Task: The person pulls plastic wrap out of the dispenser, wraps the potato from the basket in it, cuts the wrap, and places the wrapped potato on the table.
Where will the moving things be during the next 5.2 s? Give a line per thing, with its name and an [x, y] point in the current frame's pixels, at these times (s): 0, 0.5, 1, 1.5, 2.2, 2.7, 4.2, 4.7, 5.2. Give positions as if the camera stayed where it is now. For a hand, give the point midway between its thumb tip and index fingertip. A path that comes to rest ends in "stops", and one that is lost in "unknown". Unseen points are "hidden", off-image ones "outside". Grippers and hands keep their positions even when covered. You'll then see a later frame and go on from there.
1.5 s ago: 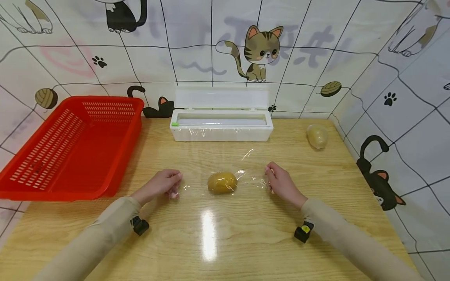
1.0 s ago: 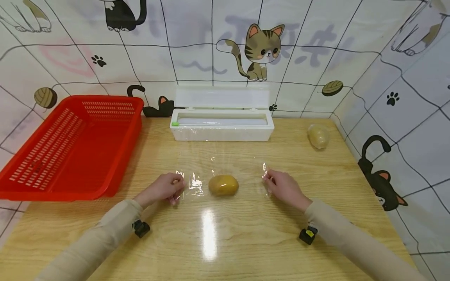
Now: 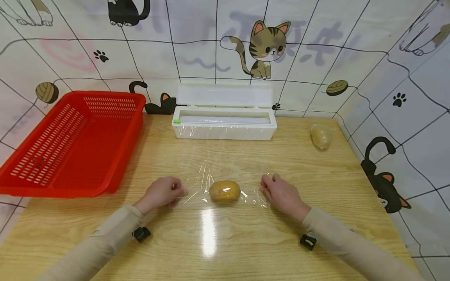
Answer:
yellow-brown potato: [225, 191] [225, 191] [225, 191] [225, 191] [225, 191] [225, 191] [226, 202] stops
left hand: [183, 193] [171, 188] [193, 187] [189, 195] [179, 195] [185, 192] [223, 192] [228, 191] [227, 186]
right hand: [266, 188] [269, 189] [270, 189] [270, 189] [270, 189] [270, 190] [231, 194] [232, 203] [233, 203]

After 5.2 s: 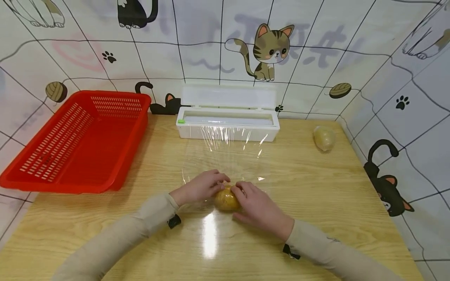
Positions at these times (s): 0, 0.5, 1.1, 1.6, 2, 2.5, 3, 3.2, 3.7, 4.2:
yellow-brown potato: [228, 199] [230, 193] [231, 184] [231, 179] [231, 174] [230, 171] stops
clear plastic wrap sheet: [227, 167] [228, 165] [229, 160] [230, 159] [231, 160] [230, 159] [230, 156] [230, 156] [226, 161] [226, 161]
left hand: [230, 186] [230, 195] [230, 187] [229, 175] [229, 170] [227, 166] [231, 170] [230, 170] [212, 137] [189, 125]
right hand: [235, 202] [237, 192] [236, 187] [237, 183] [238, 176] [236, 173] [235, 169] [236, 167] [238, 154] [220, 141]

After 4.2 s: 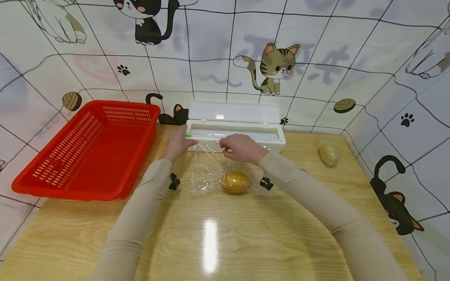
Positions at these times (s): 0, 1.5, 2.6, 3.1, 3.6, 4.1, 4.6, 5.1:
green slide cutter: [188, 134] [282, 138] stops
left hand: [196, 135] [195, 132] [195, 132] [199, 137] [201, 146] [202, 149] [202, 152] [203, 156]
right hand: [226, 151] [286, 142] [276, 143] [280, 144] [281, 156] [281, 153] [275, 160] [271, 171]

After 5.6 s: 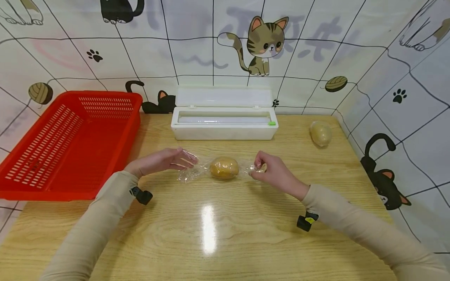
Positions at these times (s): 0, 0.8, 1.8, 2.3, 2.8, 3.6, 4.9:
yellow-brown potato: [224, 167] [224, 167] [223, 169] [223, 166] [222, 163] [222, 161] [227, 158]
clear plastic wrap sheet: [221, 165] [219, 170] [222, 169] [222, 166] [222, 163] [220, 161] [237, 158]
left hand: [192, 155] [194, 163] [195, 177] [197, 170] [200, 165] [197, 162] [228, 163]
right hand: [257, 171] [249, 187] [253, 178] [250, 174] [249, 175] [248, 173] [266, 162]

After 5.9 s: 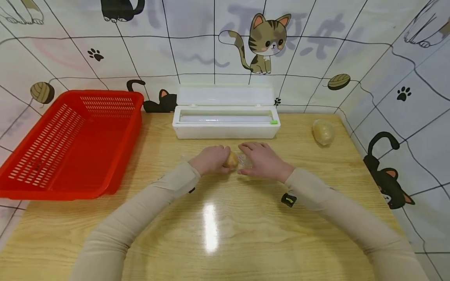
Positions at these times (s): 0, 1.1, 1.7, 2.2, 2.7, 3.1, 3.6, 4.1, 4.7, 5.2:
clear plastic wrap sheet: [237, 160] [233, 163] [237, 167] [234, 164] [232, 164] [233, 167] [238, 168] [230, 171] [232, 161] [233, 157]
right hand: [243, 161] [243, 171] [243, 171] [247, 170] [247, 173] [244, 173] [248, 167] [240, 174] [242, 162] [242, 159]

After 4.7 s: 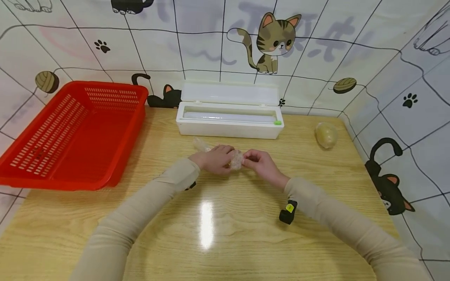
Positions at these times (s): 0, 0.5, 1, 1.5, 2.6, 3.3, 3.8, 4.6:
yellow-brown potato: [231, 162] [231, 160] [231, 161] [231, 162] [226, 163] [220, 157] [220, 160] [223, 159]
clear plastic wrap sheet: [235, 160] [236, 156] [235, 158] [234, 160] [225, 162] [219, 157] [219, 160] [222, 159]
left hand: [237, 164] [240, 156] [238, 163] [240, 155] [235, 152] [225, 162] [224, 166] [225, 166]
right hand: [245, 161] [245, 158] [243, 156] [240, 157] [233, 153] [224, 152] [224, 149] [223, 148]

